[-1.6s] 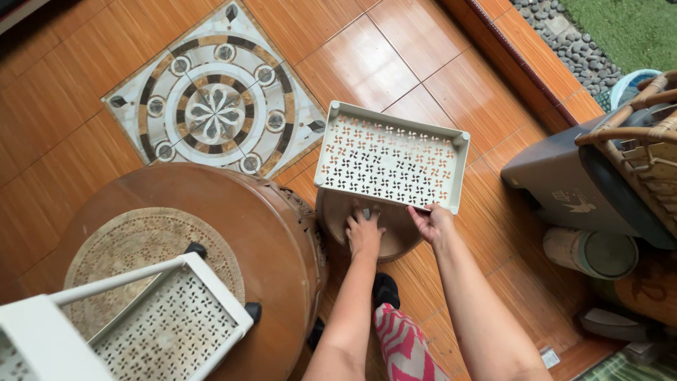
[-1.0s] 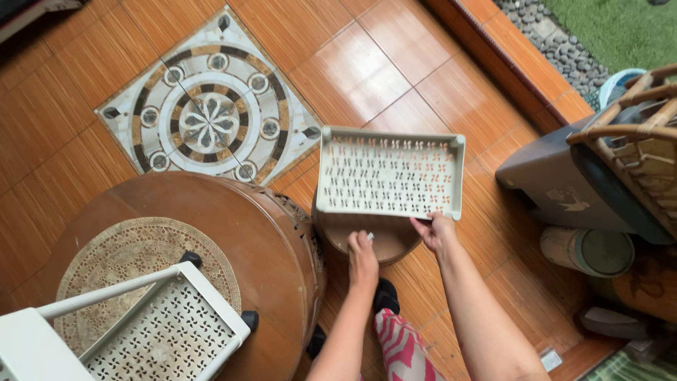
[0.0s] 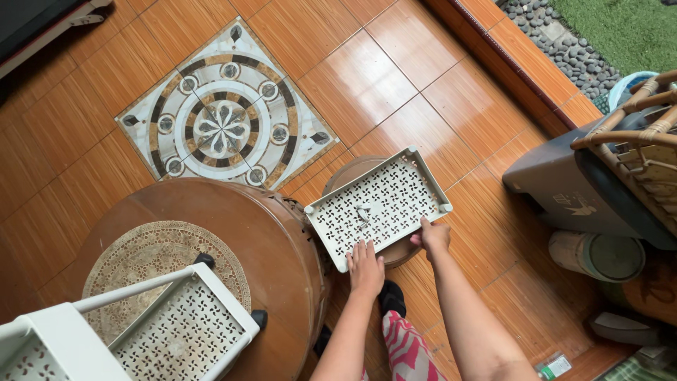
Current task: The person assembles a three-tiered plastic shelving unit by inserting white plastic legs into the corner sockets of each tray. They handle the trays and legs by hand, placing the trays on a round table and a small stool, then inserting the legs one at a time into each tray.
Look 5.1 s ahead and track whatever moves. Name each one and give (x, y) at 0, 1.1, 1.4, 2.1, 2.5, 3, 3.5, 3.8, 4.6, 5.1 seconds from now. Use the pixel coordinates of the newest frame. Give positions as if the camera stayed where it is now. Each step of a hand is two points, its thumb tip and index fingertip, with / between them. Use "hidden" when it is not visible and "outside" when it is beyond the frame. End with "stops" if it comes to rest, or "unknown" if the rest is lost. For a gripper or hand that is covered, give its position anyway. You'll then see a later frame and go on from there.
white wheeled shelving unit: (143, 328) (143, 328) (143, 328) (167, 301) (178, 291) (162, 310) (159, 315) (123, 353) (141, 333) (125, 347)
left hand: (381, 257)/(368, 240) outside outside outside outside outside outside outside outside outside
right hand: (424, 217)/(432, 225) (355, 346)/(353, 349) outside outside outside outside outside outside outside outside

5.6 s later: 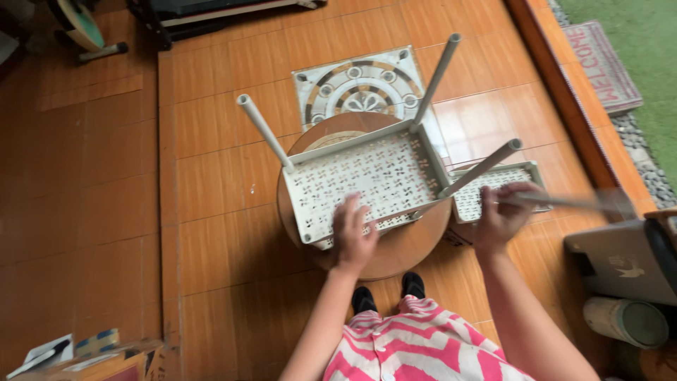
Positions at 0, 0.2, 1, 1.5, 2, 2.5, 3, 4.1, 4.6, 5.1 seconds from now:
white wheeled shelving unit: (366, 182) (366, 182) (366, 182) (366, 182) (366, 182) (366, 182) (353, 186) stops
white plastic tube leg: (555, 201) (531, 167) (575, 207) (520, 214) (508, 216) (504, 208) stops
white plastic tube leg: (481, 168) (481, 168) (481, 168) (481, 168) (481, 168) (473, 170) (466, 171) (462, 171) (468, 179) (469, 174)
left hand: (371, 221)/(366, 209) (419, 213)/(415, 194) (502, 260)/(509, 253) (498, 253)/(500, 249) (493, 250)/(496, 247) (467, 245)/(463, 232) (417, 209)/(416, 204) (422, 208)/(419, 207) (414, 210)/(421, 210) (422, 208)/(419, 210)
right hand: (487, 188)/(515, 185) (484, 183)/(497, 174) (558, 215)/(551, 208) (501, 212)/(502, 220) (498, 220)/(498, 224) (481, 237)/(484, 239) (436, 180)/(438, 176) (431, 195)/(448, 192) (436, 178)/(442, 188) (436, 184)/(440, 183)

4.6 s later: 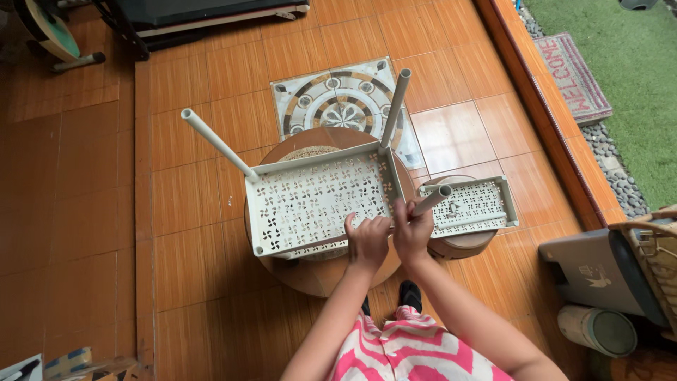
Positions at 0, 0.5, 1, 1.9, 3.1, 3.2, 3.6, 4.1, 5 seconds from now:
white plastic tube leg: (426, 204) (428, 199) (425, 196) (494, 250) (477, 228) stops
left hand: (384, 229)/(390, 230) (391, 228)/(387, 230) (388, 228)/(387, 229) (454, 283)/(461, 278) (469, 275)/(475, 272) (465, 267)/(473, 264) (398, 214)/(398, 199) (393, 238)/(384, 208) (394, 236)/(384, 206)
right hand: (401, 200)/(407, 210) (402, 206)/(406, 204) (392, 208)/(413, 218) (491, 244)/(482, 243) (461, 246)/(459, 245) (449, 247)/(448, 248) (407, 164)/(416, 159) (382, 105)/(390, 126) (377, 126)/(384, 123)

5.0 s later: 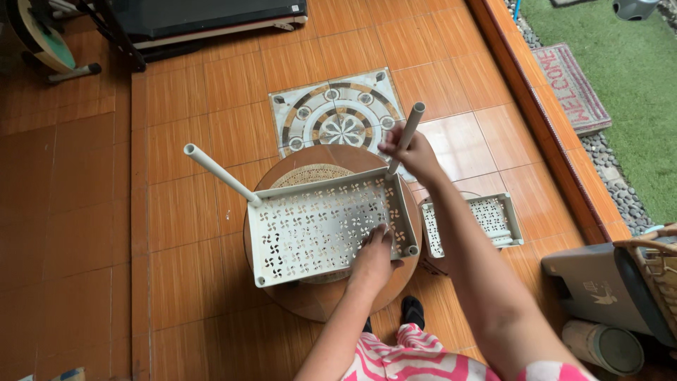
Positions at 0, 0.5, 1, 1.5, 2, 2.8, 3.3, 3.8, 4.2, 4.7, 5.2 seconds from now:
white wheeled shelving unit: (330, 228) (333, 231) (331, 227) (331, 227) (331, 227) (331, 227) (331, 227) (357, 224) stops
white plastic tube leg: (405, 139) (423, 129) (501, 182) (496, 278) (494, 251) (479, 249) stops
white plastic tube leg: (223, 175) (223, 175) (223, 175) (223, 175) (223, 175) (223, 175) (223, 175) (239, 183) (236, 182) (233, 190) (236, 180)
left hand: (400, 264)/(388, 231) (401, 267)/(390, 231) (429, 267)/(422, 240) (474, 319)/(480, 312) (475, 309)/(481, 305) (487, 292)/(489, 289) (334, 256)/(338, 251) (291, 221)/(271, 206) (298, 235)/(273, 204) stops
right hand: (382, 150)/(389, 146) (404, 142)/(402, 140) (471, 201)/(473, 194) (479, 275)/(477, 272) (480, 249)/(477, 253) (492, 269)/(486, 270) (369, 248)/(366, 251) (266, 203)/(274, 185) (262, 195)/(269, 189) (260, 202)/(260, 191) (250, 191)/(270, 188)

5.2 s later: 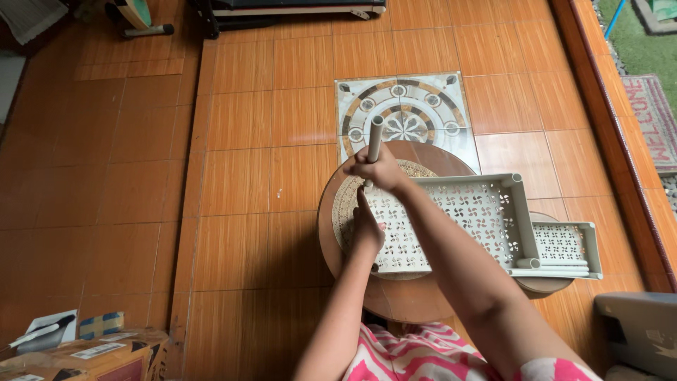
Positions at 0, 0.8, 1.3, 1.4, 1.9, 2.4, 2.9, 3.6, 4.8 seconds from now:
white plastic tube leg: (373, 149) (374, 148) (376, 149) (377, 151) (376, 150) (375, 150) (472, 154) (634, 309) (550, 278)
left hand: (381, 223)/(360, 186) (372, 223)/(362, 187) (378, 225)/(361, 185) (378, 225)/(361, 184) (375, 226)/(359, 186) (378, 224)/(361, 187) (376, 220)/(354, 181) (527, 346)/(547, 334) (543, 317)/(539, 305)
right hand: (352, 168)/(374, 167) (347, 156)/(374, 164) (362, 179)/(370, 172) (364, 177)/(369, 172) (362, 181)/(365, 169) (368, 175)/(364, 170) (435, 202)/(435, 187) (589, 320)/(586, 313) (528, 278)/(525, 281)

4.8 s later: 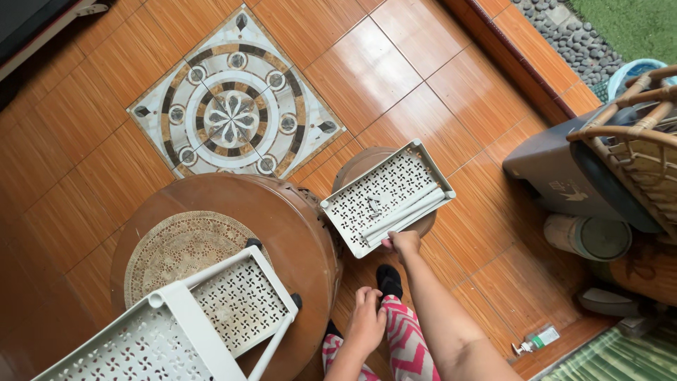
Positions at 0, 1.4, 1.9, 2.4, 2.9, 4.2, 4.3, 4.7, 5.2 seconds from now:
white wheeled shelving unit: (143, 344) (143, 344) (191, 323) (154, 345) (157, 338) (155, 343) (142, 349) (111, 361) (99, 365)
white plastic tube leg: (406, 223) (389, 248) stops
left hand: (382, 309)/(378, 293) outside outside/(161, 380) outside outside/(108, 376) outside outside outside outside
right hand: (390, 232)/(390, 236) outside outside outside outside (270, 351)/(263, 339) (260, 365)/(249, 353) outside/(206, 380) outside

